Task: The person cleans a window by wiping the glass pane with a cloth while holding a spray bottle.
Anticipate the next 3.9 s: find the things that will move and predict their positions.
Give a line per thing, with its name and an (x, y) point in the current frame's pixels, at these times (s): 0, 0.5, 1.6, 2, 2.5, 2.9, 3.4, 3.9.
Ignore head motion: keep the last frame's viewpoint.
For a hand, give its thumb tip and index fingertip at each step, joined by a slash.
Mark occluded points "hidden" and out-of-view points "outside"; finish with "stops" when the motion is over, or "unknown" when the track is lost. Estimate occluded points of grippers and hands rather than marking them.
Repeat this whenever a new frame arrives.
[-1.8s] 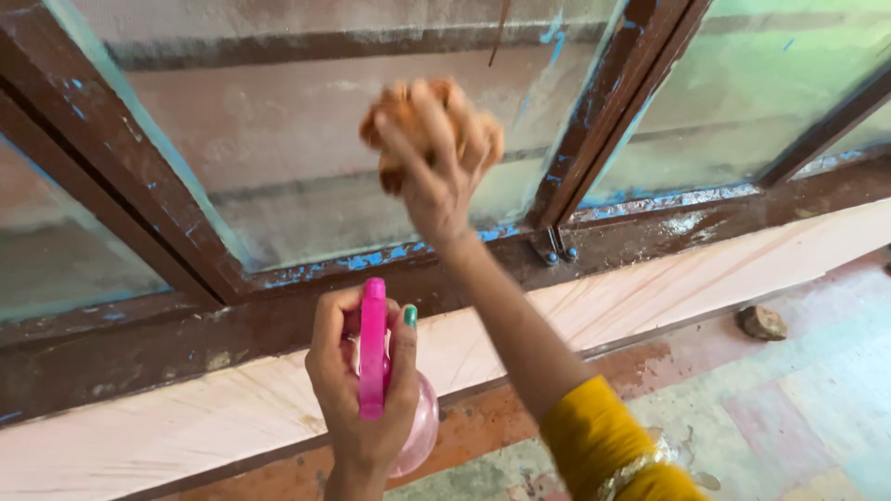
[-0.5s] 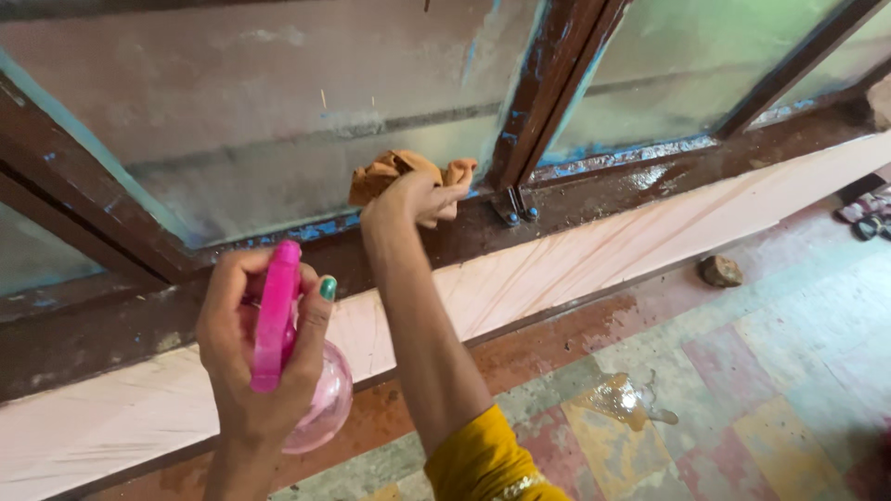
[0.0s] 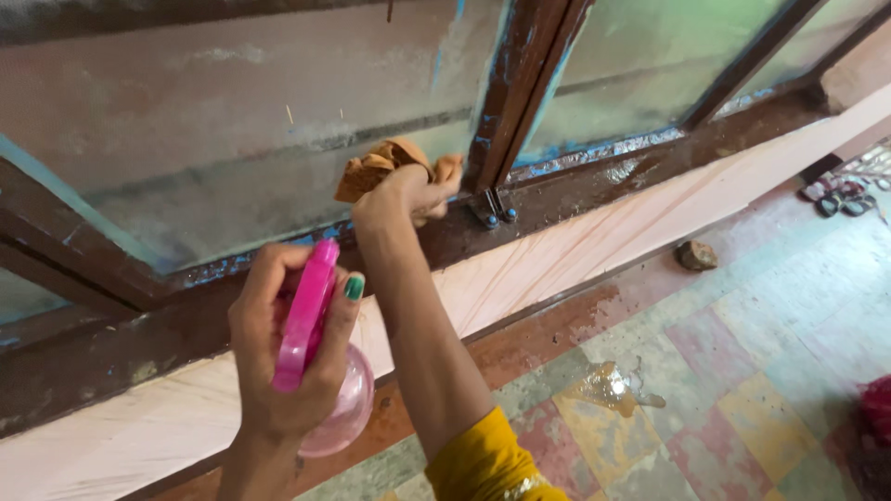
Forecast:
orange cloth: (398, 173) (415, 161) (413, 142) (392, 109) (400, 84) (402, 147) (413, 160) (403, 144)
pink spray bottle: (317, 355) (341, 325) (370, 250) (384, 244) (398, 268) (395, 292) (384, 299) (293, 283)
left hand: (354, 286)/(330, 275) (386, 256)/(360, 245) (411, 178)/(380, 165) (406, 165)/(380, 145) (423, 187)/(399, 166) (427, 204)/(409, 182) (429, 207)/(405, 191) (347, 191)/(321, 181)
right hand: (402, 169)/(447, 146) (422, 152)/(461, 133) (423, 139)/(464, 110) (412, 138)/(458, 107) (415, 115)/(456, 79) (383, 158)/(399, 135) (355, 194)/(375, 166) (401, 158)/(444, 130)

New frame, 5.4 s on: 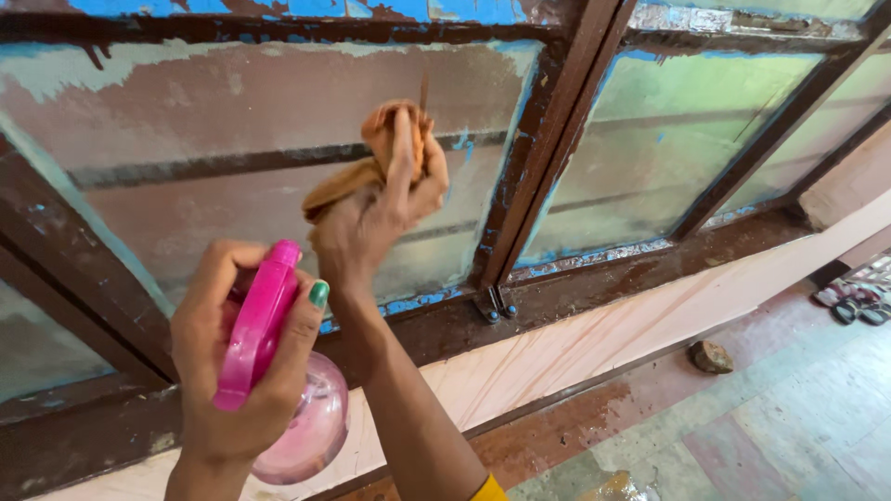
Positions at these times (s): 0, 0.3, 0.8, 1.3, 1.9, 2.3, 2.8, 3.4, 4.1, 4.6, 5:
orange cloth: (379, 160) (391, 272) (409, 248) (397, 208) (402, 186) (433, 178) (462, 152) (398, 173) (433, 132) (329, 183) (442, 152)
pink spray bottle: (281, 369) (273, 382) (273, 374) (308, 368) (301, 368) (282, 377) (305, 363) (351, 337) (319, 351) (294, 362) (276, 376)
left hand: (321, 292)/(296, 279) (309, 305)/(286, 287) (305, 305)/(281, 284) (341, 296)/(321, 279) (340, 302)/(317, 283) (333, 302)/(307, 285) (349, 299)/(326, 278) (399, 271)/(373, 248) (362, 290)/(338, 268) (336, 293)/(309, 274) (319, 306)/(292, 289)
right hand: (370, 215)/(411, 139) (393, 265)/(437, 249) (412, 234)/(433, 201) (362, 252)/(382, 220) (396, 209)/(421, 155) (423, 193)/(459, 137) (458, 158)/(474, 110) (412, 174)/(420, 125) (429, 139)/(426, 91) (327, 190)/(320, 145) (438, 161)/(447, 112)

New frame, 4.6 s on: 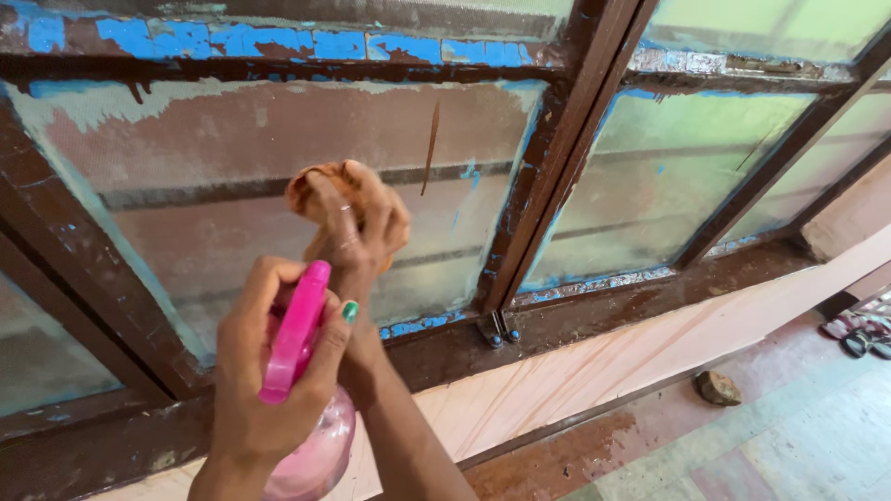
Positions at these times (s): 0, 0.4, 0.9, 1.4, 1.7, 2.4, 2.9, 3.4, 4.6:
orange cloth: (344, 206) (452, 179) (462, 157) (422, 154) (287, 218) (386, 213) (401, 236) (368, 191) (310, 208)
pink spray bottle: (305, 379) (287, 392) (264, 407) (232, 415) (228, 407) (327, 389) (335, 387) (317, 383) (240, 385)
left hand: (347, 312)/(322, 293) (331, 325)/(306, 307) (305, 339)/(279, 320) (275, 349)/(244, 331) (273, 338)/(246, 318) (374, 324)/(355, 311) (382, 325)/(362, 306) (362, 319)/(342, 301) (278, 307)/(253, 294)
right hand: (342, 212)/(337, 170) (447, 187)/(458, 141) (459, 171)/(471, 126) (415, 163)/(424, 118) (280, 218)/(255, 174) (357, 215)/(359, 179) (386, 230)/(392, 204) (365, 191)/(369, 145) (295, 212)/(291, 162)

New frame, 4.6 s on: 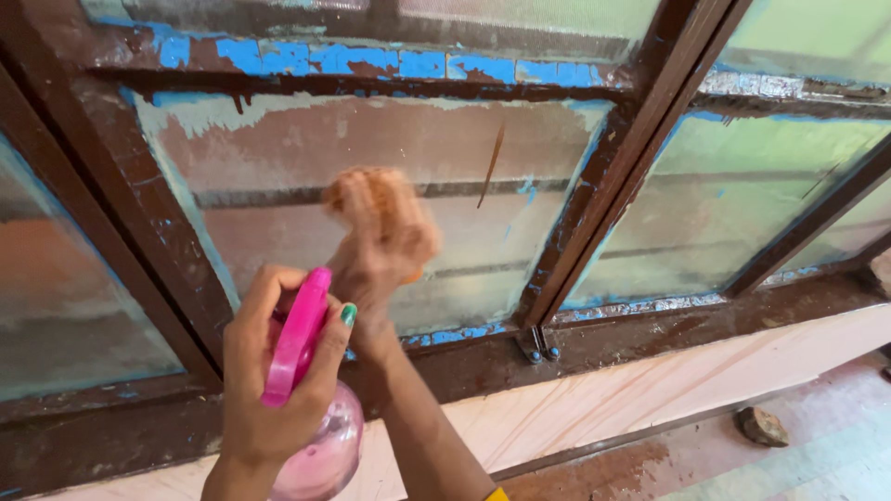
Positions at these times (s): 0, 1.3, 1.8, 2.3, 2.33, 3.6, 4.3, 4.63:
orange cloth: (379, 218) (297, 233) (351, 200) (380, 187) (354, 186) (483, 200) (456, 257) (526, 228)
pink spray bottle: (309, 384) (280, 376) (246, 395) (241, 396) (239, 395) (396, 390) (405, 398) (388, 408)
left hand: (346, 312)/(325, 298) (308, 298)/(282, 285) (273, 317)/(242, 303) (268, 315)/(234, 301) (268, 314)/(233, 299) (434, 327)/(418, 312) (446, 343)/(430, 325) (428, 347)/(410, 333)
right hand: (363, 221)/(365, 174) (269, 253)/(259, 196) (334, 207)/(339, 152) (355, 184)/(372, 129) (329, 190)/(340, 128) (466, 202)/(470, 164) (452, 251)/(456, 227) (527, 235)/(552, 192)

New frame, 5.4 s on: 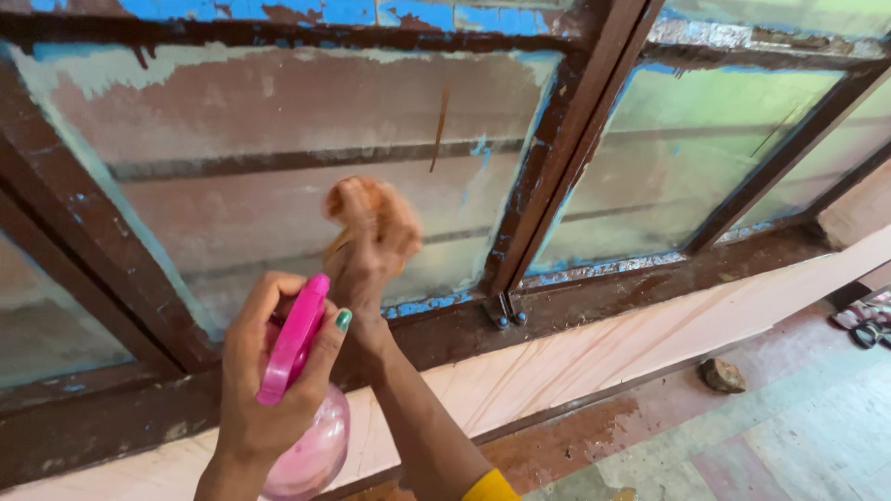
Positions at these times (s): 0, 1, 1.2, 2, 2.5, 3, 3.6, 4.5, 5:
orange cloth: (369, 224) (420, 175) (325, 227) (287, 178) (232, 221) (206, 229) (181, 212) (189, 228) (237, 203)
pink spray bottle: (301, 385) (241, 408) (244, 403) (189, 410) (151, 418) (149, 419) (138, 443) (142, 463) (168, 481)
left hand: (342, 319)/(320, 307) (284, 337)/(258, 323) (284, 334)/(260, 318) (234, 333)/(208, 317) (201, 337)/(173, 320) (201, 344)/(171, 327) (183, 352)/(146, 342) (139, 370)/(85, 371) (173, 380)/(120, 384)
right hand: (363, 224)/(362, 183) (407, 196)/(439, 149) (324, 227)/(315, 191) (264, 191)/(239, 149) (208, 217)/(176, 173) (156, 221)/(125, 179) (148, 217)/(93, 169) (178, 240)/(98, 191) (217, 214)/(147, 192)

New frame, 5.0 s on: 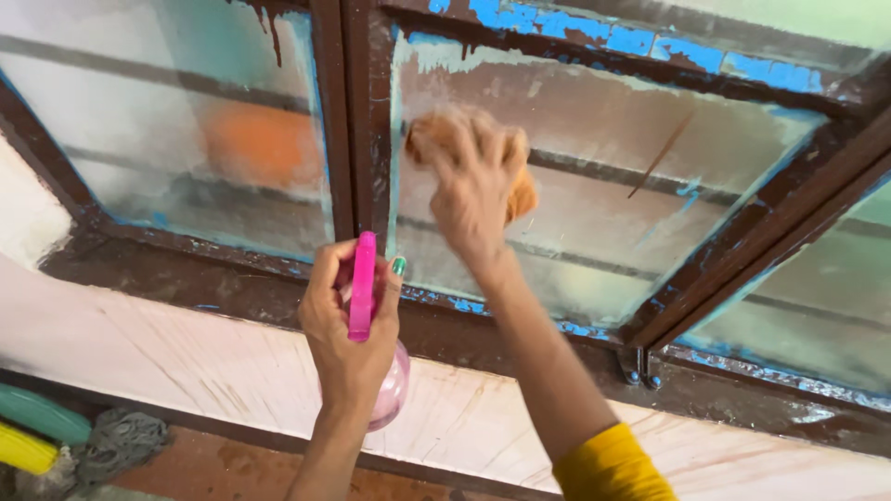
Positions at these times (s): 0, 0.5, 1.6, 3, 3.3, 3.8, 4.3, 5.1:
orange cloth: (471, 163) (523, 148) (456, 133) (473, 233) (528, 156) (531, 172) (554, 167) (554, 215)
pink spray bottle: (372, 331) (399, 355) (371, 316) (405, 314) (422, 324) (425, 331) (418, 331) (445, 344)
left hand: (398, 265)/(372, 252) (416, 287)/(399, 279) (393, 261)/(378, 246) (431, 269)/(422, 252) (447, 280)/(439, 265) (449, 287)/(439, 271) (443, 283)/(431, 268) (469, 296)/(459, 279)
right hand: (453, 167)/(422, 135) (500, 160)/(472, 128) (436, 128)/(412, 97) (454, 234)/(434, 209) (505, 156)/(491, 136) (508, 183)/(494, 158) (527, 172)/(511, 166) (534, 220)/(518, 206)

